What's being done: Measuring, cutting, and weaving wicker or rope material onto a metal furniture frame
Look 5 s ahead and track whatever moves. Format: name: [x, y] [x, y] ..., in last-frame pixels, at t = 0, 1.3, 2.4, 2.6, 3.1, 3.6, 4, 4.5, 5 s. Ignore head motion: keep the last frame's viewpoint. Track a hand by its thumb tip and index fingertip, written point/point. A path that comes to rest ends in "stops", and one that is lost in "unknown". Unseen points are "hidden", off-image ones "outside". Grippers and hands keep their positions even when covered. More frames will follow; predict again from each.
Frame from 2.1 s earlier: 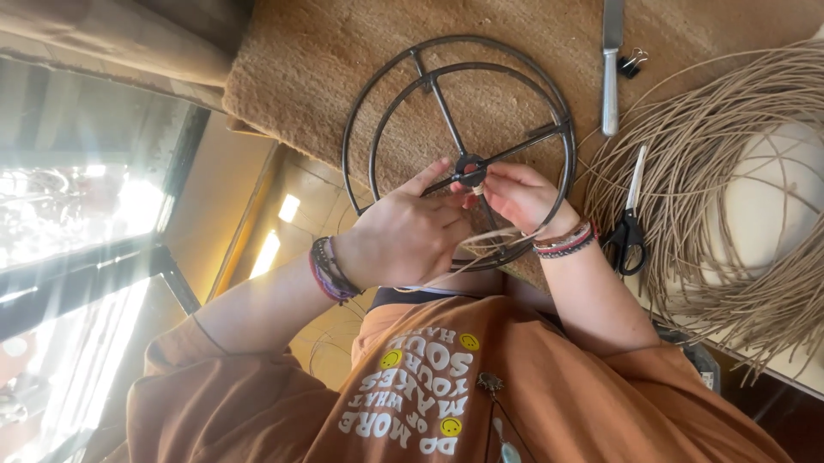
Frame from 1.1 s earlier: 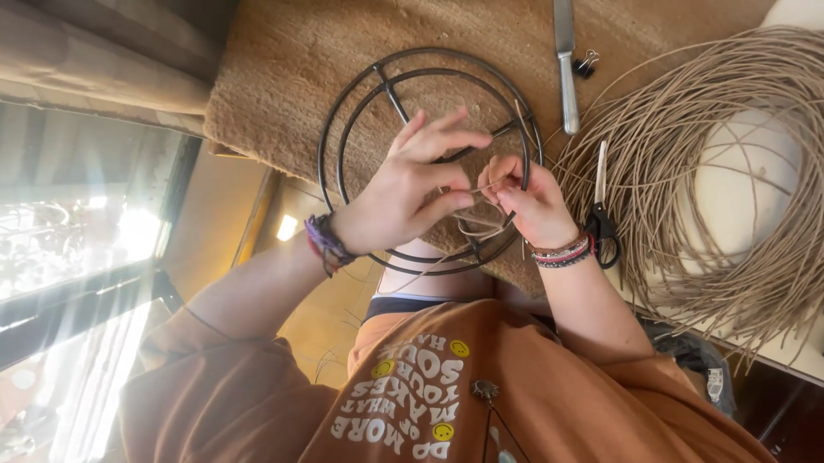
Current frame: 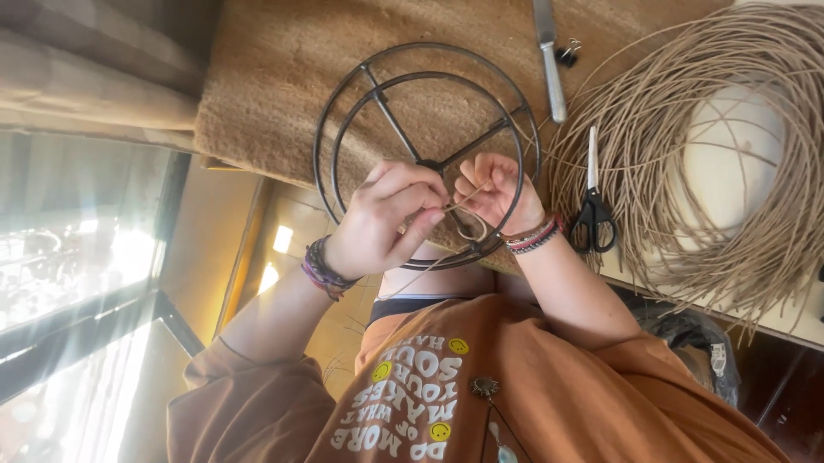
tan wicker cord strand: [466, 219] [464, 237] [460, 222] [456, 223] [445, 207] [443, 221] [462, 223] [460, 210] [460, 214]
left hand: [446, 212]/[444, 211] [456, 227]/[427, 228] [448, 203]/[449, 179] [462, 159]/[458, 146] [381, 239]/[381, 251] [425, 230]/[411, 222] [447, 247]/[426, 243] [429, 216]/[438, 209] [470, 186]/[472, 179]
right hand: [497, 170]/[489, 185] [445, 197]/[433, 199] [523, 169]/[509, 159] [507, 167]/[509, 147] [506, 152]/[499, 150] [541, 158]/[484, 173] [449, 187]/[448, 193] [548, 159]/[517, 176] [500, 171]/[491, 160]

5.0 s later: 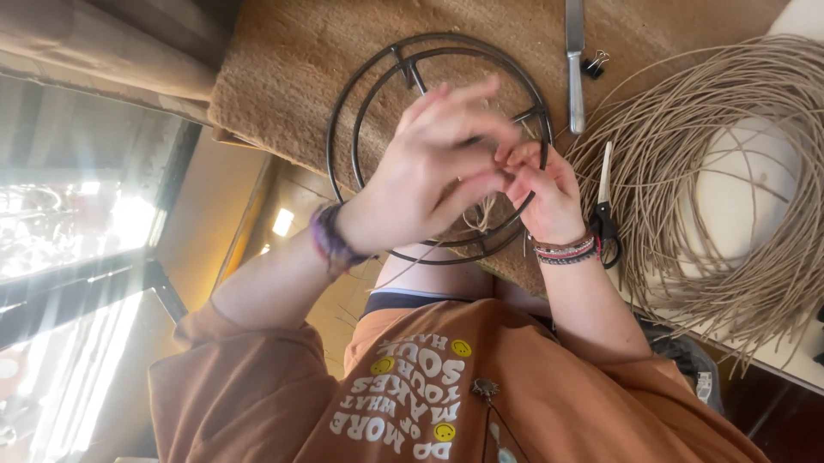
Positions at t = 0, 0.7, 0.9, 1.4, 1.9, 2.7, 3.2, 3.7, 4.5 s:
tan wicker cord strand: [482, 212] [472, 221] [477, 226] [490, 223] [480, 216] [472, 218] [465, 217] [480, 217] [473, 221]
left hand: [500, 184]/[503, 177] [450, 231]/[434, 224] [467, 241]/[450, 221] [474, 277]/[468, 214] [484, 183]/[498, 135] [433, 247]/[422, 243] [439, 245]/[428, 215] [464, 295]/[461, 215] [490, 176]/[487, 169]
right hand: [524, 174]/[516, 162] [541, 161]/[527, 164] [574, 158]/[521, 169] [515, 169]/[500, 183] [518, 185]/[502, 174] [517, 167]/[506, 172] [519, 159]/[503, 166] [464, 183]/[459, 182] [518, 179]/[507, 177]

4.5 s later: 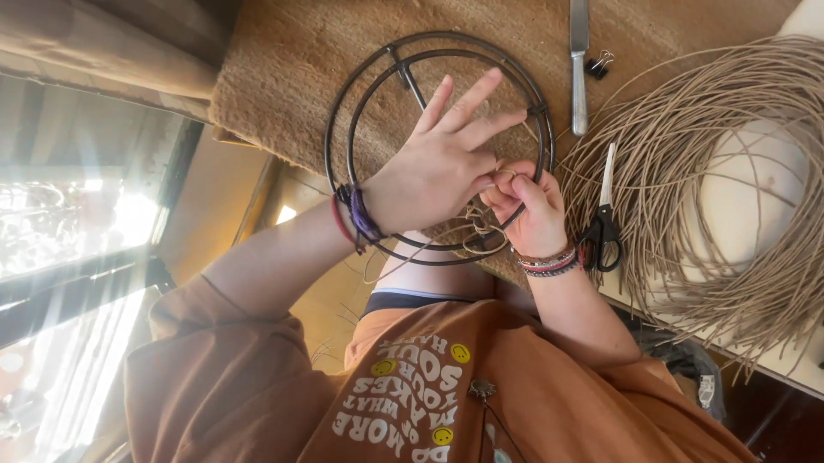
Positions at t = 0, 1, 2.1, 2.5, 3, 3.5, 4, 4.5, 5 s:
round black metal frame: [439, 148] [438, 143] [447, 140] [441, 148] [442, 158] [457, 158] [443, 148] [426, 148] [481, 133]
tan wicker cord strand: [474, 225] [477, 220] [485, 217] [479, 229] [468, 247] [489, 234] [468, 210] stops
black binder clip: [597, 67] [597, 67] [538, 149] [481, 179] [469, 195] [516, 166] stops
left hand: [489, 180]/[487, 173] [448, 233]/[438, 226] [459, 227]/[453, 216] [466, 233]/[457, 222] [465, 242]/[455, 232] [455, 254]/[463, 242] [423, 246]/[411, 230] [368, 191]/[359, 192] [412, 161]/[411, 171]
right hand: [518, 183]/[508, 181] [527, 168]/[515, 170] [554, 154]/[554, 146] [497, 179]/[517, 176] [484, 185]/[499, 192] [525, 228]/[524, 209] [531, 283]/[525, 271] [515, 173]/[506, 153] [543, 184]/[540, 183]

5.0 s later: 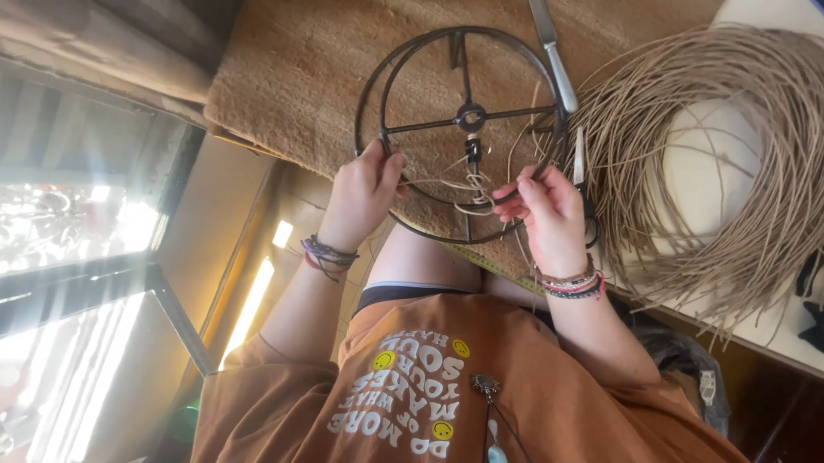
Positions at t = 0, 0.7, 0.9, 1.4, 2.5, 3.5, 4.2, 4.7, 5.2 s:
round black metal frame: [463, 131] [483, 135] stops
tan wicker cord strand: [466, 190] [490, 212] [504, 225] [535, 242] [514, 268] [495, 239] [517, 243] [500, 208] [528, 234]
left hand: [399, 160]/[399, 171] [458, 200]/[450, 197] [499, 247]/[487, 225] [471, 227]/[484, 211] [460, 261]/[468, 254] [403, 234]/[401, 221] [505, 224]/[501, 210] [495, 205]/[488, 199] [491, 229]/[489, 211]
right hand: [526, 180]/[523, 179] [511, 220]/[507, 207] [503, 229]/[504, 223] [576, 238]/[583, 249] [516, 265]/[532, 264] [578, 265]/[590, 260] [529, 243]/[527, 235] [491, 213]/[500, 198] [564, 243]/[575, 253]

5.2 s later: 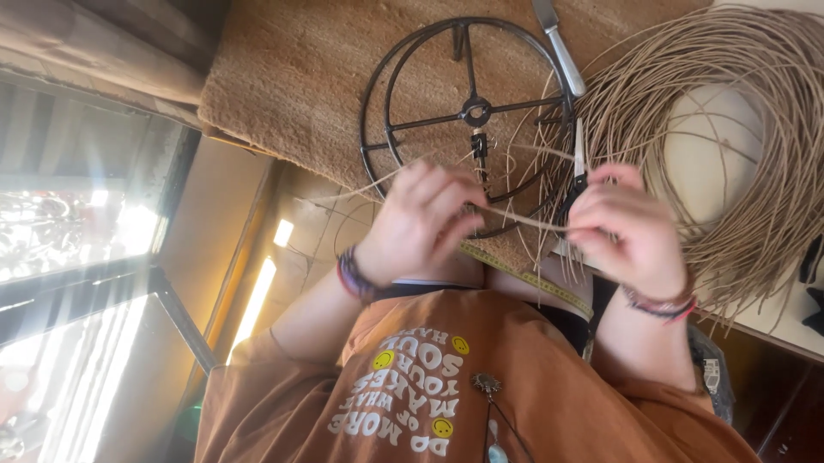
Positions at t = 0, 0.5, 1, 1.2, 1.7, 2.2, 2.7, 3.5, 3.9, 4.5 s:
tan wicker cord strand: [521, 220] [511, 233] [507, 235] [500, 253] [501, 232] [459, 207] [495, 209] [482, 195] [491, 187] [514, 198]
left hand: [487, 219]/[485, 200] [506, 274]/[523, 225] [448, 237]/[456, 226] [508, 267]/[501, 248] [493, 249]/[494, 233] [329, 180]/[331, 204] [389, 197]/[380, 200] [458, 197]/[455, 190] [443, 162]/[440, 158] [518, 199]/[506, 178]
right hand: [562, 231]/[574, 241] [501, 244]/[526, 243] [560, 244]/[574, 242] [518, 251]/[521, 246] [498, 235]/[516, 218] [539, 218]/[554, 211] [568, 244]/[569, 233] [527, 227]/[520, 203] [513, 212]/[510, 194] [511, 185]/[520, 172]

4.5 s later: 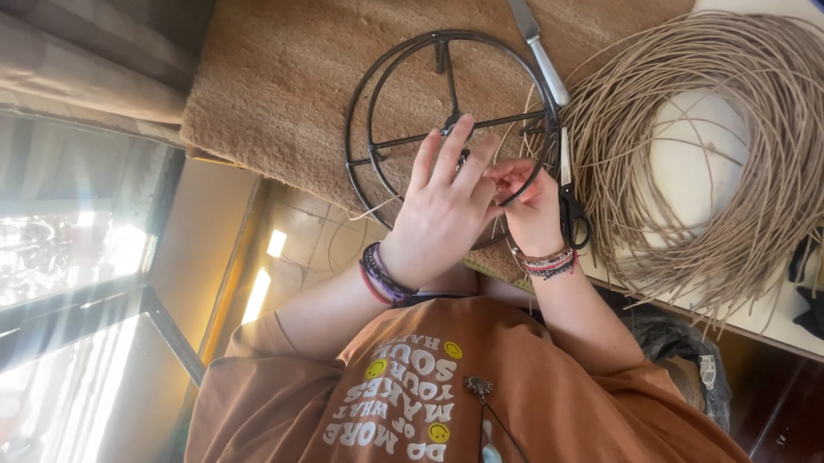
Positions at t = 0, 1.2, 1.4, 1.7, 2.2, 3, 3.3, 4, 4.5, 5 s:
tan wicker cord strand: [493, 203] [479, 243] [479, 255] [478, 252] [482, 255] [485, 252] [477, 260] [467, 202] [468, 195] [499, 199]
left hand: [495, 204]/[481, 185] [447, 253]/[459, 221] [451, 261]/[461, 249] [483, 291]/[494, 248] [458, 261]/[459, 250] [444, 254]/[444, 256] [475, 274]/[486, 261] [420, 215]/[408, 205] [454, 186]/[450, 183] [494, 201]/[485, 196]
right hand: [491, 190]/[499, 177] [496, 256]/[517, 252] [496, 258]/[521, 254] [467, 260]/[492, 258] [502, 255]/[516, 250] [513, 257]/[529, 255] [478, 262]/[498, 260] [504, 213]/[500, 207] [481, 208]/[482, 204] [513, 190]/[519, 181]

